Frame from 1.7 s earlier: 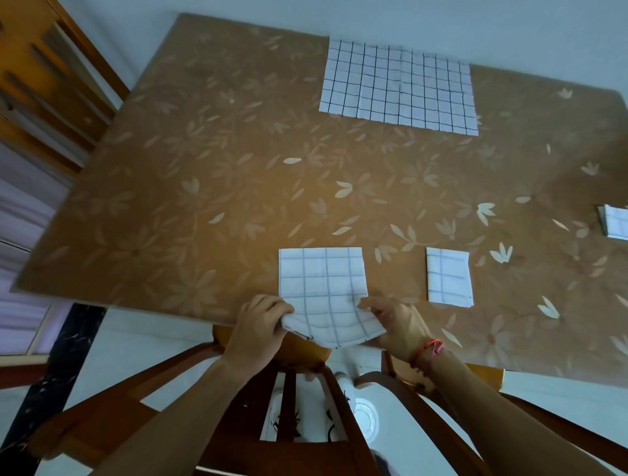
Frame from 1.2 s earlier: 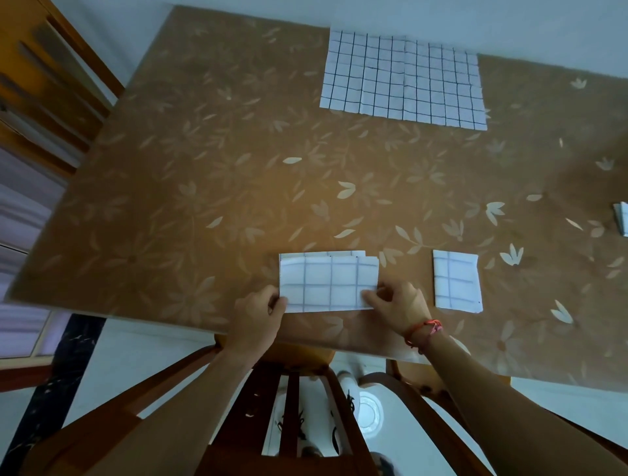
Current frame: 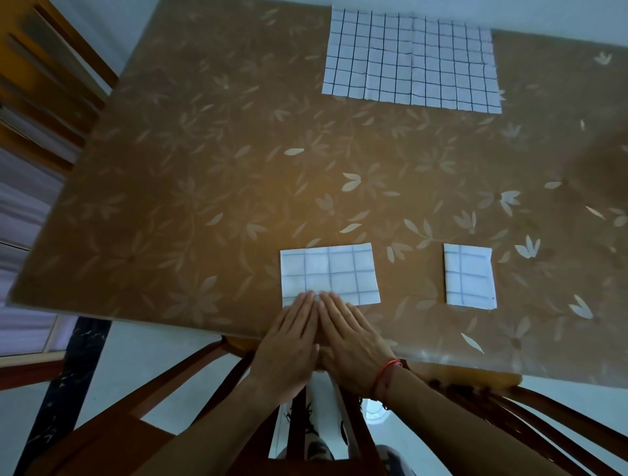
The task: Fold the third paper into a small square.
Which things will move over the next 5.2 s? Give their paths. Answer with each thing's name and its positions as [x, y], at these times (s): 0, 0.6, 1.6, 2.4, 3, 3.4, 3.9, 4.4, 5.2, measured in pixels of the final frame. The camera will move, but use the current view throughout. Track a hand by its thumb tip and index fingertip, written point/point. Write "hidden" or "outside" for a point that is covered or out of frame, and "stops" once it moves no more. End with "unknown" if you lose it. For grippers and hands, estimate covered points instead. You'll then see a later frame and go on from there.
white grid-patterned paper: [329, 276] [329, 276] [328, 279] [327, 295] [329, 320] [324, 318] [318, 309] [320, 306] [314, 301]
left hand: [317, 338]/[313, 302] [300, 339]/[291, 304] [302, 334]/[293, 296] [320, 342]/[316, 310] [302, 344]/[305, 336] [298, 331]/[297, 335] [288, 311]/[287, 306] [290, 319]/[290, 292] [291, 319]/[289, 289]
right hand: [320, 342]/[323, 302] [357, 336]/[366, 303] [343, 254]/[342, 245] [366, 290]/[366, 283] [381, 357]/[363, 325] [350, 337]/[361, 336] [344, 299]/[350, 309] [342, 296]/[352, 308] [297, 317]/[298, 284]

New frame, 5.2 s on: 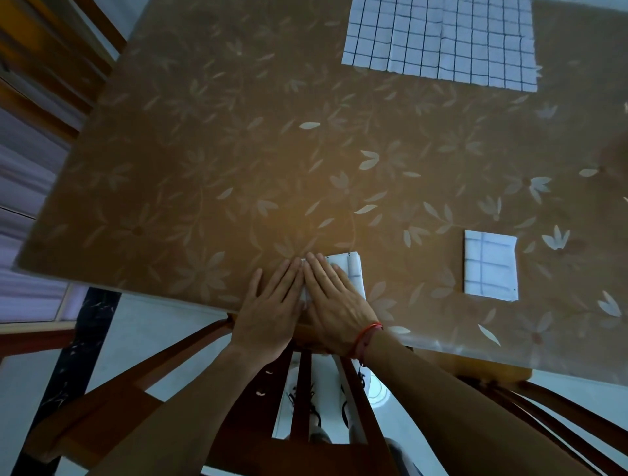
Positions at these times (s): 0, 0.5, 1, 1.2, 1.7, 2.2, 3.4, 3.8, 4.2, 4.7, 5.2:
white grid-patterned paper: [341, 272] [341, 272] [341, 272] [334, 281] [333, 286] [258, 267] [169, 213] [168, 209] [176, 211] stops
left hand: [300, 300]/[299, 269] [296, 305]/[297, 269] [301, 295]/[305, 271] [301, 288]/[310, 256] [307, 269]/[317, 265] [258, 259]/[255, 252] [173, 217]/[170, 212] [166, 210]/[167, 206] [168, 210]/[169, 207] [164, 208]/[167, 205] [171, 215]/[181, 188]
right hand: [307, 298]/[309, 264] [340, 293]/[344, 259] [350, 294]/[351, 258] [353, 292]/[346, 255] [339, 266]/[328, 248] [297, 253]/[302, 254] [218, 219]/[225, 215] [212, 215]/[213, 210] [216, 218]/[214, 216] [211, 206]/[217, 213] [190, 213]/[186, 188]

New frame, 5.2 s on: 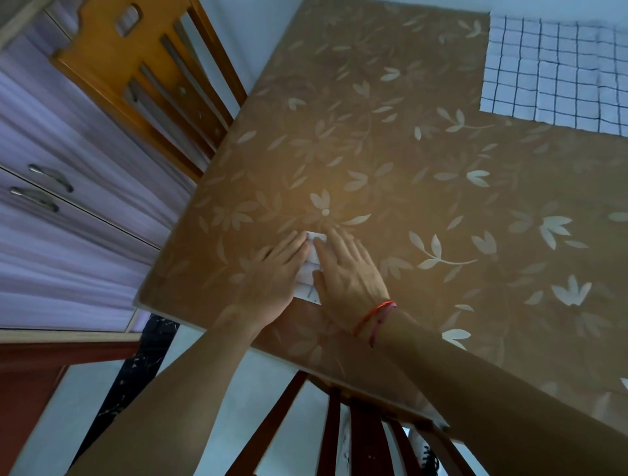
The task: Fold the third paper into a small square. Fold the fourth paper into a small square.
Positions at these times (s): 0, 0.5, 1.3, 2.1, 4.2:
white grid-patterned paper: [308, 267] [308, 267] [308, 267] [321, 268] [343, 277]
left hand: [296, 264]/[309, 236] [293, 269]/[305, 240] [284, 322]/[285, 287] [292, 272]/[296, 263] [337, 262]/[320, 239]
right hand: [324, 269]/[320, 239] [324, 280]/[331, 240] [322, 291]/[329, 251] [338, 285]/[340, 268] [410, 280]/[399, 269]

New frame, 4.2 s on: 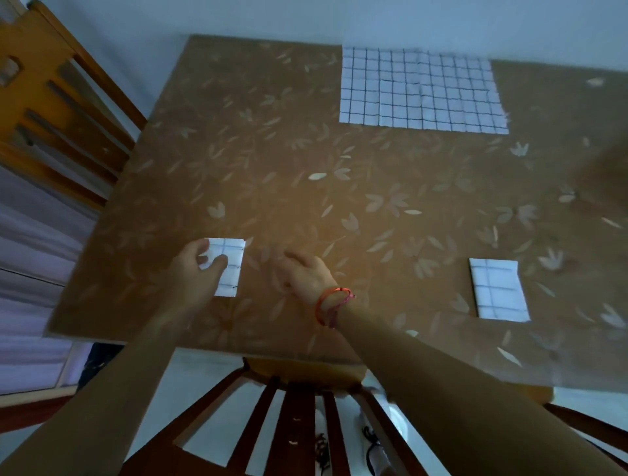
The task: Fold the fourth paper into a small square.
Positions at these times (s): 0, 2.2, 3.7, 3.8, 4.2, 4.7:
white grid-patterned paper: [421, 90] [413, 94] [418, 165] [410, 173] [423, 201] [389, 245]
left hand: [222, 255]/[208, 240] [396, 133]/[382, 118] [371, 200]/[377, 175] [345, 208]/[349, 181] [314, 216]/[319, 221] [311, 315]/[315, 318]
right hand: [273, 255]/[271, 251] [460, 135]/[469, 119] [430, 194]/[425, 191] [447, 209]/[439, 204] [524, 250]/[483, 239] [488, 311]/[479, 304]

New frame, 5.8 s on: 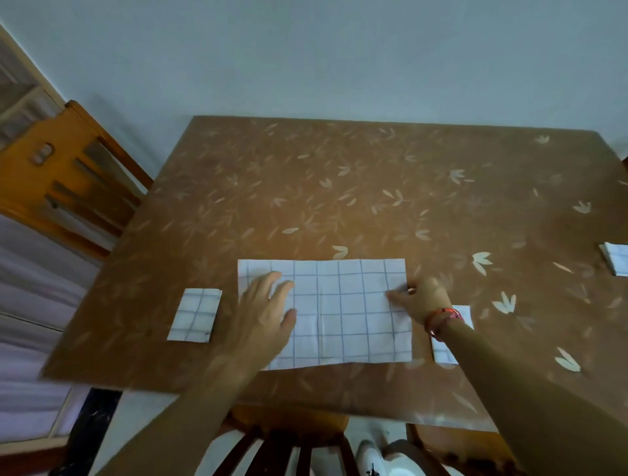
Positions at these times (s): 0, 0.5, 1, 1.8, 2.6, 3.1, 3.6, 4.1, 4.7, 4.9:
left hand: [292, 306]/[289, 282] [332, 396]/[324, 348] [337, 393]/[328, 346] [305, 396]/[294, 353] [311, 395]/[306, 356] [260, 397]/[247, 362] [299, 377]/[291, 343] [334, 372]/[328, 336] stops
right hand: [386, 293]/[395, 298] [375, 279]/[379, 283] [373, 279]/[386, 265] [347, 389]/[355, 359] [313, 403]/[317, 361] [371, 392]/[385, 354] [385, 348]/[394, 329] [398, 320]/[397, 331] [383, 317]/[389, 319] [387, 324]/[392, 330]

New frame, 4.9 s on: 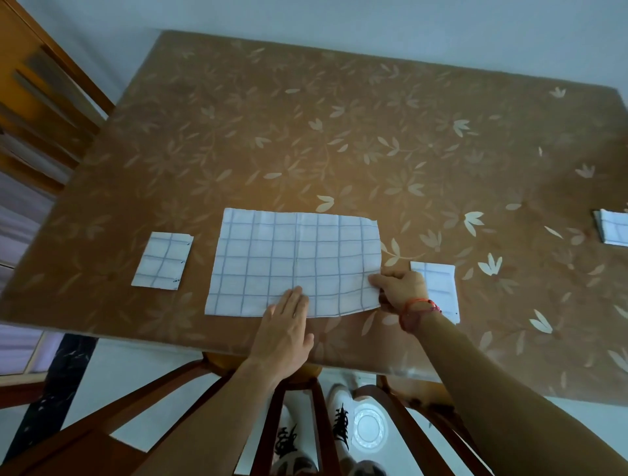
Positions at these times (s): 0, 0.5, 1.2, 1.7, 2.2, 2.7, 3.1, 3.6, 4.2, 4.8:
white grid-patterned paper: [295, 263] [320, 266] [323, 315] [323, 304] [317, 274] [316, 269] [315, 269] [312, 274] stops
left hand: [314, 326]/[306, 287] [319, 319]/[315, 283] [271, 344]/[296, 318] [267, 326]/[283, 321] [270, 293]/[265, 308] [274, 301]/[265, 279] [262, 287]/[262, 294] [259, 288]/[256, 290] [287, 300]/[287, 272] [284, 279]/[270, 247]
right hand: [369, 281]/[374, 286] [360, 318]/[363, 318] unknown

